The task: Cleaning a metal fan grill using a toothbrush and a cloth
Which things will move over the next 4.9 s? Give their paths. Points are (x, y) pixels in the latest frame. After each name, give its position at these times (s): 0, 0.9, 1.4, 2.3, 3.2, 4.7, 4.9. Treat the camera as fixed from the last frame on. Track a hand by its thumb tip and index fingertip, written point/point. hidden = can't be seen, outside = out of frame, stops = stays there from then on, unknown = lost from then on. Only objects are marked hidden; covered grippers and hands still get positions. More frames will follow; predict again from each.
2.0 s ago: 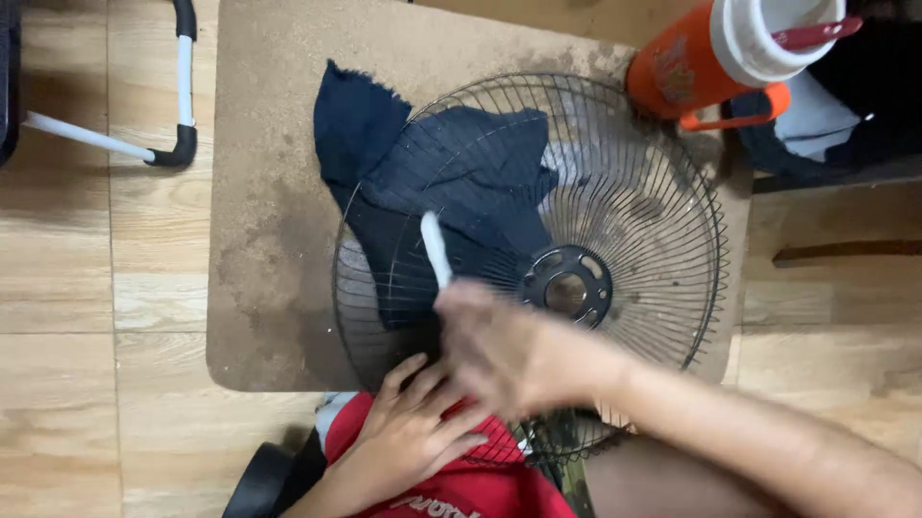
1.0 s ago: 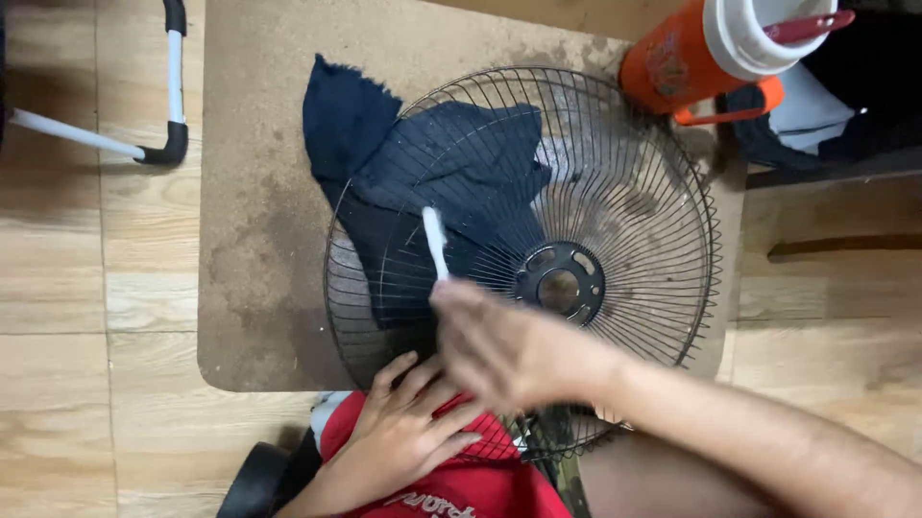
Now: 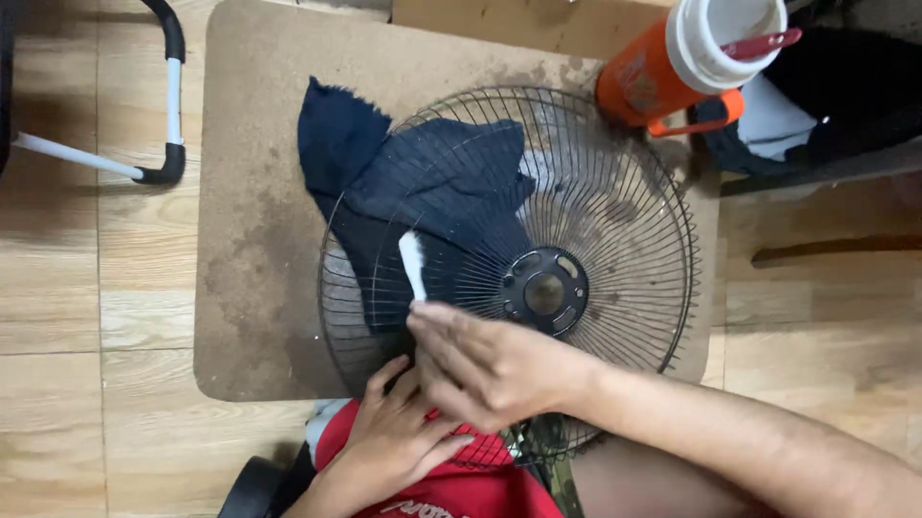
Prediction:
white toothbrush: (416, 282) (503, 171) (439, 274) (509, 167) (416, 259) (500, 151) (424, 241)
left hand: (468, 437)/(469, 413) (476, 430)/(490, 391) (475, 433)/(473, 404) (477, 435)/(490, 392) stops
right hand: (427, 375)/(422, 357) (503, 243)/(505, 238) (448, 370)/(443, 349) (502, 233)/(512, 234) (466, 344)/(467, 330) (546, 198)/(517, 206) (450, 330)/(453, 317)

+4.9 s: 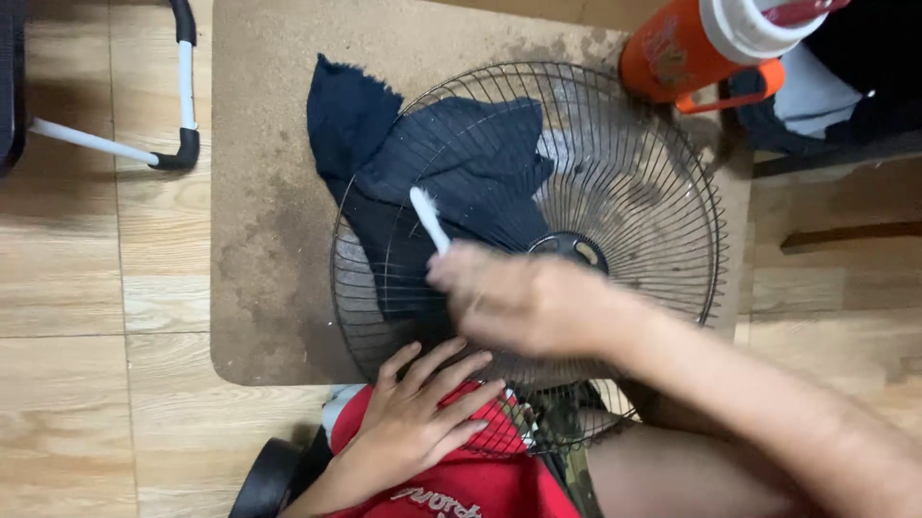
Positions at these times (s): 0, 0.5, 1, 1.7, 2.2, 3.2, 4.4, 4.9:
white toothbrush: (435, 232) (489, 162) (469, 254) (500, 220) (469, 219) (476, 236) (421, 178) (395, 227)
right hand: (461, 324)/(464, 311) (509, 236)/(509, 208) (461, 356)/(473, 346) (481, 309)/(482, 306) (464, 280)/(476, 292) (495, 337)/(510, 324) (433, 259)/(447, 275) (433, 240)/(428, 245)

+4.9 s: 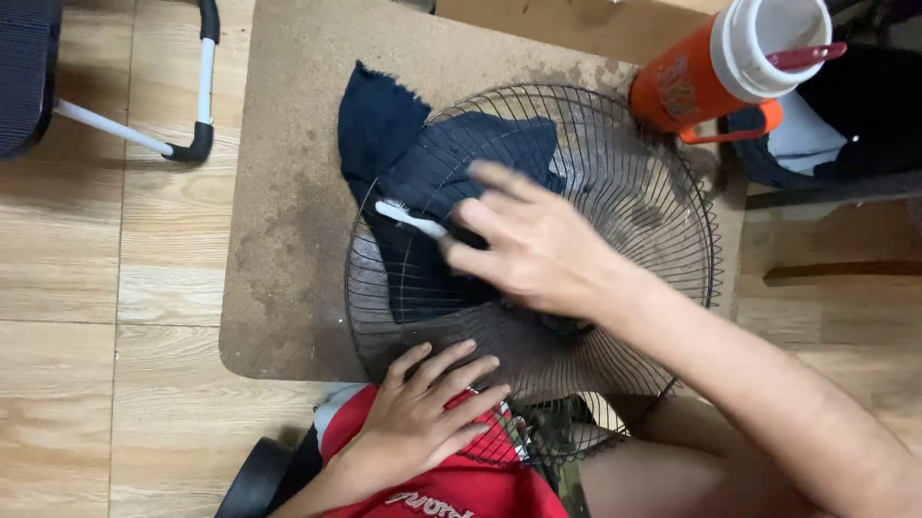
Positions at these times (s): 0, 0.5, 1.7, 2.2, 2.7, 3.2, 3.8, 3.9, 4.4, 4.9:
white toothbrush: (424, 226) (410, 265) (441, 212) (469, 152) (422, 196) (449, 170) (426, 191) (438, 167) (427, 160) (431, 168)
right hand: (459, 240)/(453, 244) (419, 333)/(421, 329) (419, 300)/(442, 285) (458, 207)/(479, 214) (423, 265)/(424, 274) (441, 245)/(451, 258) (419, 270)/(433, 288) (439, 235)/(445, 248) (417, 217)/(423, 220) (432, 233)/(439, 238)

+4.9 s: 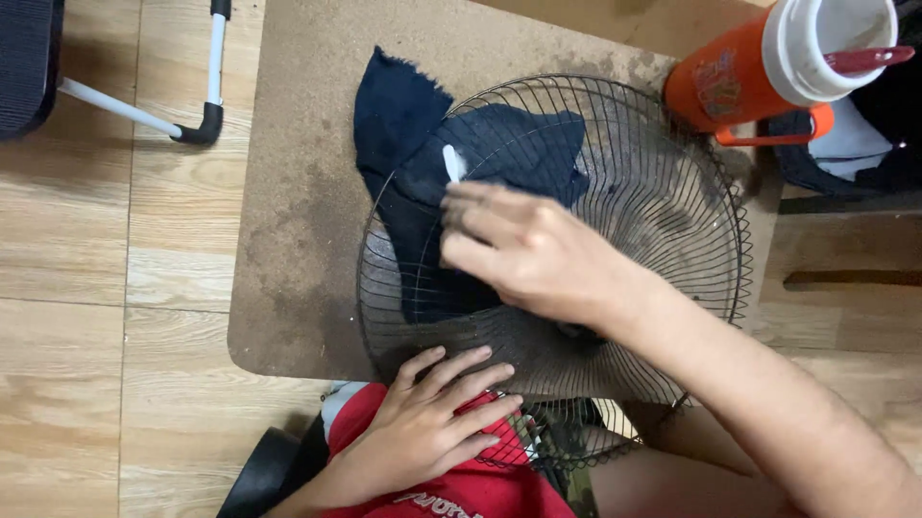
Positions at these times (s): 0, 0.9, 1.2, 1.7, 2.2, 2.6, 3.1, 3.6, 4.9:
white toothbrush: (455, 171) (511, 176) (510, 169) (489, 154) (452, 157) (408, 176) (458, 114) (430, 180) (569, 166)
right hand: (454, 242)/(461, 247) (560, 205)/(551, 185) (588, 205)/(567, 168) (520, 85)/(544, 92) (450, 101)/(486, 101) (412, 126)/(440, 112) (456, 82)/(496, 55) (430, 141)/(471, 127) (622, 107)/(644, 131)

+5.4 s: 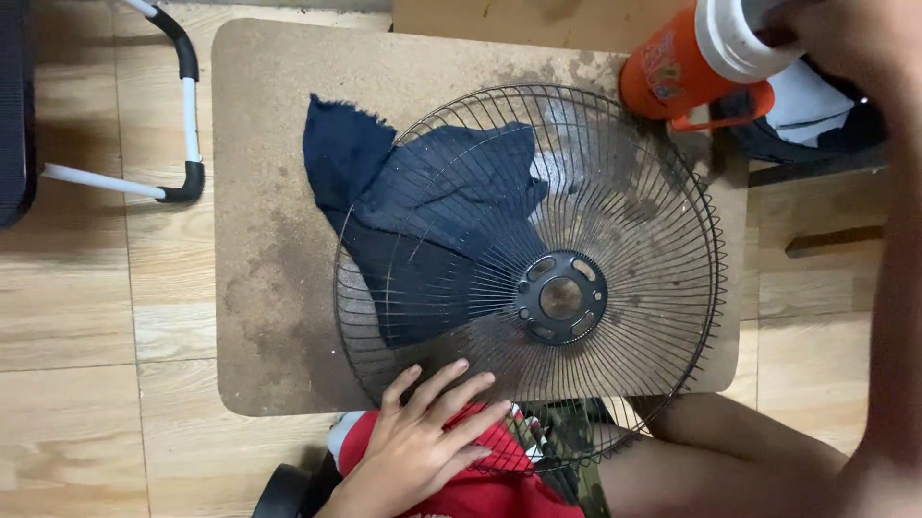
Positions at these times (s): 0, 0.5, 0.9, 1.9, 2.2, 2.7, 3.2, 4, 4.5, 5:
white toothbrush: (544, 193) (578, 203) (605, 212) (560, 236) (551, 262) (575, 212) (551, 314) (544, 244) (547, 341) (536, 269)
right hand: (547, 225)/(573, 238) (562, 321)/(585, 329) (628, 195)/(679, 222) (594, 211)/(629, 234) (582, 236)/(592, 233) (599, 193)/(641, 224) (560, 290)/(560, 262) (570, 218)/(609, 243) (561, 330)/(571, 311) (552, 249)/(606, 265)

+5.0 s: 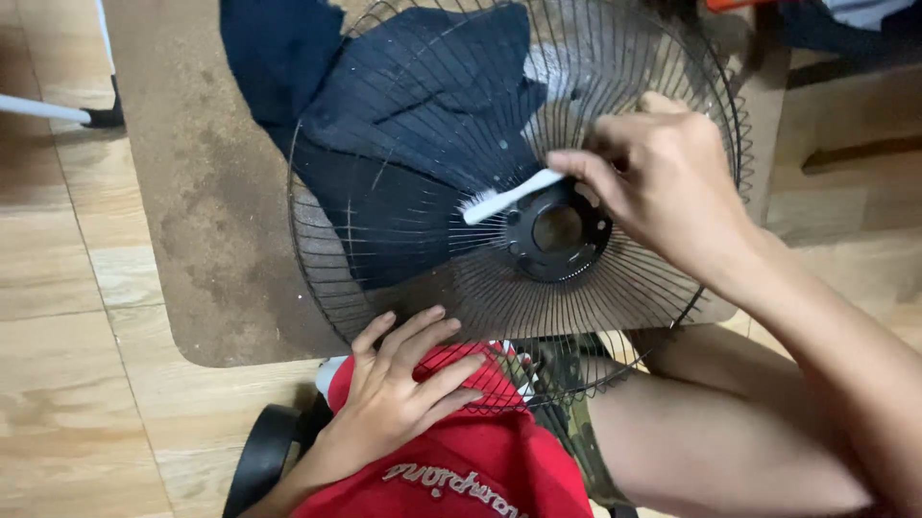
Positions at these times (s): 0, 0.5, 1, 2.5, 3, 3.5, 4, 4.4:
white toothbrush: (526, 189) (556, 152) (607, 127) (576, 155) (537, 190) (512, 222) (530, 172) (518, 292)
right hand: (547, 163)/(612, 181) (585, 185)/(607, 203) (656, 122)/(670, 150) (628, 163)/(651, 205) (584, 183)/(599, 174) (549, 224)/(583, 244) (574, 175)/(613, 206) (547, 275)/(572, 266)

